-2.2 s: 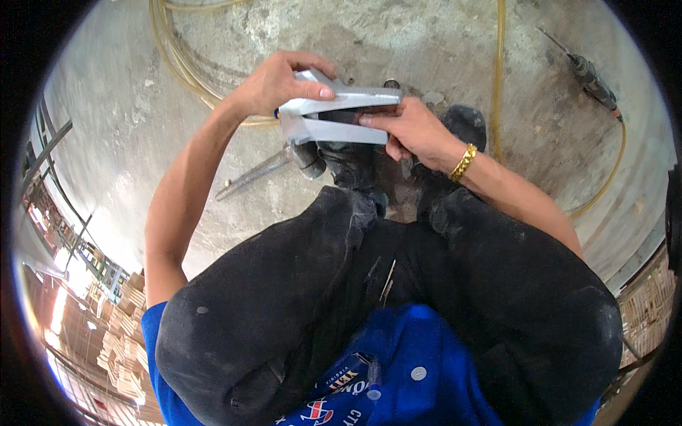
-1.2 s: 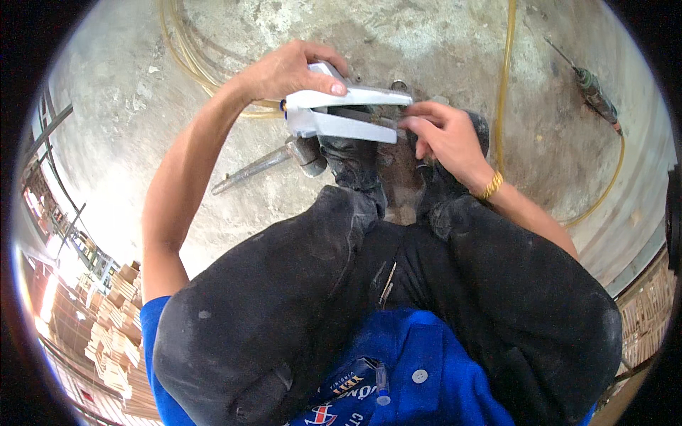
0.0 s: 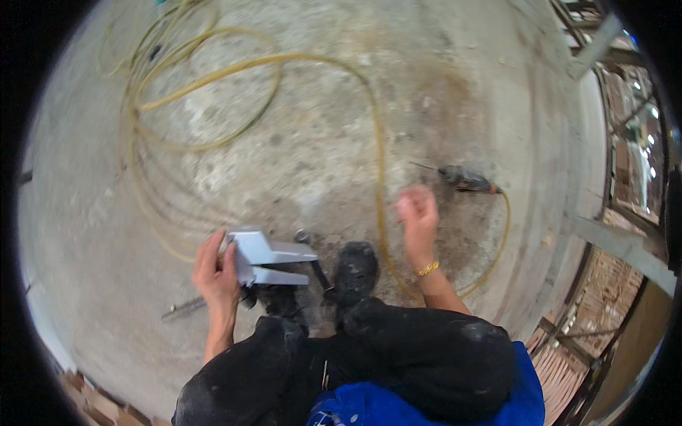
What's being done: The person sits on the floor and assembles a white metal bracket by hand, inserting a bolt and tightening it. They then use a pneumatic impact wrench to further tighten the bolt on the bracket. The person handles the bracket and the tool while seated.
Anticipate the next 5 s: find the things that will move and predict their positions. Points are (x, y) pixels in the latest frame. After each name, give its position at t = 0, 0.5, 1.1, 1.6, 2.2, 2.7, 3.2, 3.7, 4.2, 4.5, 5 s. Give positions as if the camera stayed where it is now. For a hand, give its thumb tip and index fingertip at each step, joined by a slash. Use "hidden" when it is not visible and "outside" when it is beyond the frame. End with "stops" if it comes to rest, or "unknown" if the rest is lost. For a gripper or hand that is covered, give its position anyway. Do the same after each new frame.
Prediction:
white metal pedal-shaped bracket: (261, 259) (269, 255) (267, 247) (276, 238) (274, 239) stops
dark pneumatic impact driver: (467, 180) (460, 178) (496, 185) (281, 98) (211, 113) (204, 127) (172, 128) (163, 151) (168, 146) (172, 141) (173, 145)
left hand: (229, 246)/(222, 232) (242, 233)/(237, 224) (244, 226)/(242, 215) (252, 212)/(251, 207) (256, 219)/(251, 212) (251, 218)/(247, 210) (249, 219)/(247, 208) (244, 227)/(250, 202) stops
right hand: (398, 201)/(410, 188) (466, 164)/(460, 181) (529, 192)/(505, 156) (263, 83)/(256, 48) (188, 110)/(193, 73) (185, 126)/(184, 88) (163, 148)/(155, 109) (164, 198)/(148, 141) (165, 185)/(155, 139) (169, 179)/(159, 131) (177, 185)/(154, 141)

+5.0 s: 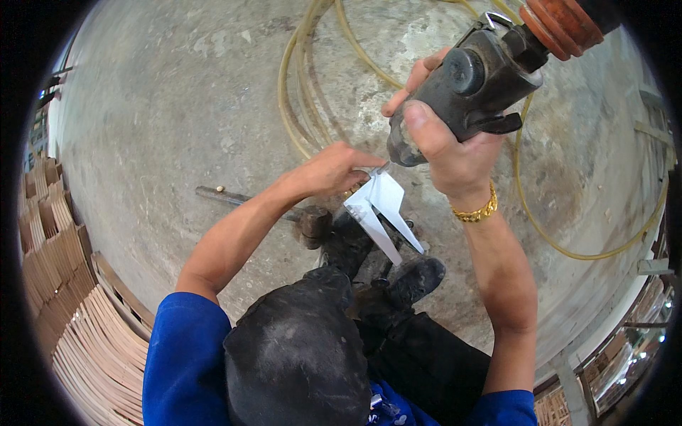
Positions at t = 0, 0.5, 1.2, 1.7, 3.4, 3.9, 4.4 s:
white metal pedal-shaped bracket: (378, 208) (378, 208) (377, 208) (378, 208) (378, 211) (367, 220) (366, 230)
dark pneumatic impact driver: (467, 92) (451, 88) (445, 85) (454, 88) hidden hidden hidden
left hand: (364, 178)/(387, 162) (364, 178)/(388, 163) (364, 178)/(385, 164) (365, 178)/(386, 164) (385, 180)/(371, 176) (375, 196)/(351, 192) (360, 191)/(336, 194)
right hand: (407, 113)/(427, 55) (393, 108)/(410, 56) (387, 104)/(406, 59) (398, 106)/(412, 63) (574, 246)/(566, 251) (448, 174)/(438, 179) (450, 182)/(438, 185)

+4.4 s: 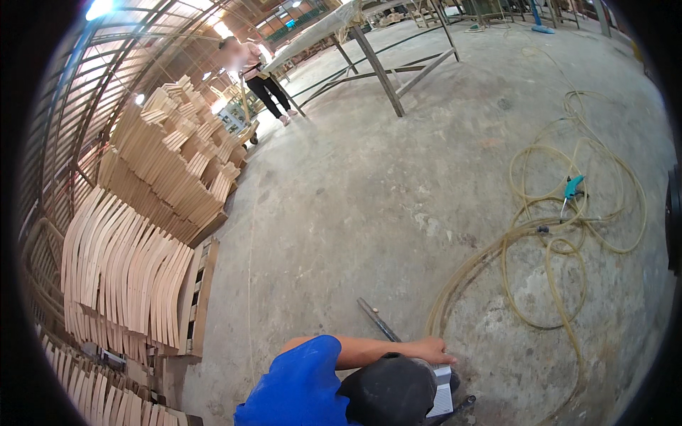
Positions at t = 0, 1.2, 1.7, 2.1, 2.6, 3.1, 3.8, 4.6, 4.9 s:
white metal pedal-shaped bracket: (440, 390) (454, 374) (442, 382) (428, 382) (431, 381) stops
small metal bolt: hidden hidden hidden hidden hidden (457, 372) (436, 358) stops
left hand: (455, 362)/(437, 359) (445, 340)/(445, 348) (441, 340)/(436, 361) (432, 343)/(421, 360) (438, 342)/(426, 360) (441, 341)/(430, 361) (438, 332)/(447, 340) (441, 332)/(449, 338) (437, 334)/(443, 345)
right hand: (512, 385)/(503, 386) outside outside (484, 393)/(487, 388) (468, 384)/(469, 381) (461, 375)/(460, 372) (440, 360)/(440, 358) (437, 359)/(439, 354) (464, 356)/(465, 354)

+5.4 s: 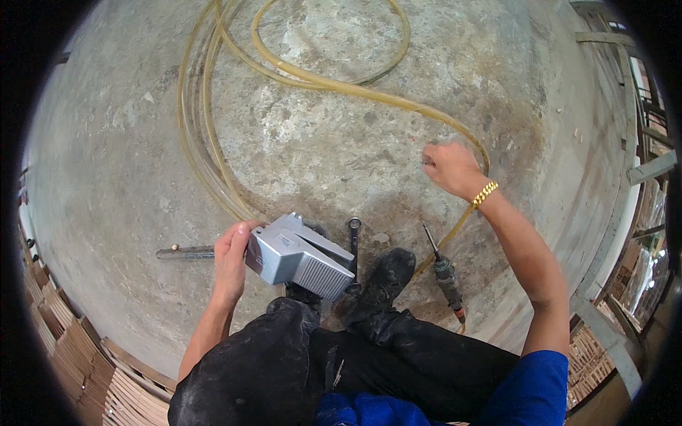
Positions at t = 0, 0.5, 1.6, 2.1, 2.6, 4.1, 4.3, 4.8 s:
white metal pedal-shaped bracket: (295, 256) (293, 269) (309, 276) (315, 269) (316, 262) (317, 264) (318, 265) (320, 254)
left hand: (241, 223)/(261, 227) (245, 229)/(266, 250) (270, 221)/(289, 229) (278, 213)/(288, 232) (281, 208)/(289, 227) (278, 206)/(285, 206) (278, 207)/(285, 206) (281, 201)/(286, 201)
right hand: (429, 167)/(433, 161) (356, 211)/(357, 204) (282, 250)/(280, 243) (291, 248)/(284, 242) (290, 241)/(293, 234) (297, 242)/(293, 235) stops

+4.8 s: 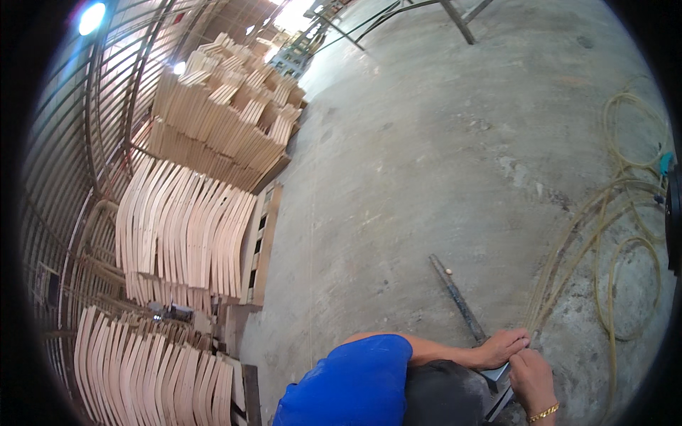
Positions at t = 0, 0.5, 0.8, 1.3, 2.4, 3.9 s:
white metal pedal-shaped bracket: (497, 386) (500, 386) (500, 383) (503, 384) (517, 374) (504, 386)
right hand: (512, 369)/(514, 365) (516, 366)/(520, 362) (518, 367)/(520, 360) (522, 365)/(523, 361) (525, 356)/(526, 348) (529, 365)/(523, 350)

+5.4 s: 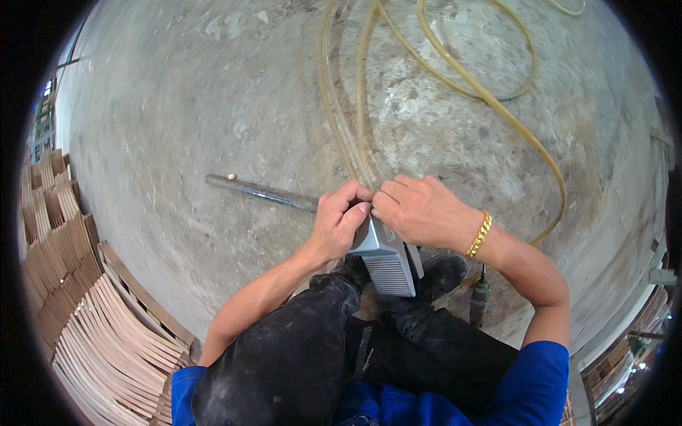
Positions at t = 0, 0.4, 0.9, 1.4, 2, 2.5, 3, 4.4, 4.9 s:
white metal pedal-shaped bracket: (384, 250) (383, 250) (385, 251) (384, 251) (385, 250) (385, 250) (385, 250) (367, 231) (378, 242)
dark pneumatic impact driver: (478, 300) (478, 300) (478, 300) (478, 300) (478, 300) (478, 300) (478, 300) (467, 302) (543, 323)
left hand: (365, 203)/(368, 202) (363, 202)/(367, 202) (364, 202)/(368, 202) (360, 202)/(366, 204) (361, 200)/(365, 204) (363, 198)/(365, 186) (364, 198)/(366, 185) (335, 183)/(342, 176) (350, 194)/(357, 190)
right hand: (389, 214)/(389, 206) (389, 217)/(388, 205) (389, 211)/(376, 193) (388, 211)/(374, 193) (390, 211)/(378, 195) (391, 212)/(390, 203) (391, 214)/(388, 202) (479, 314)/(458, 306) (562, 333)/(565, 311)

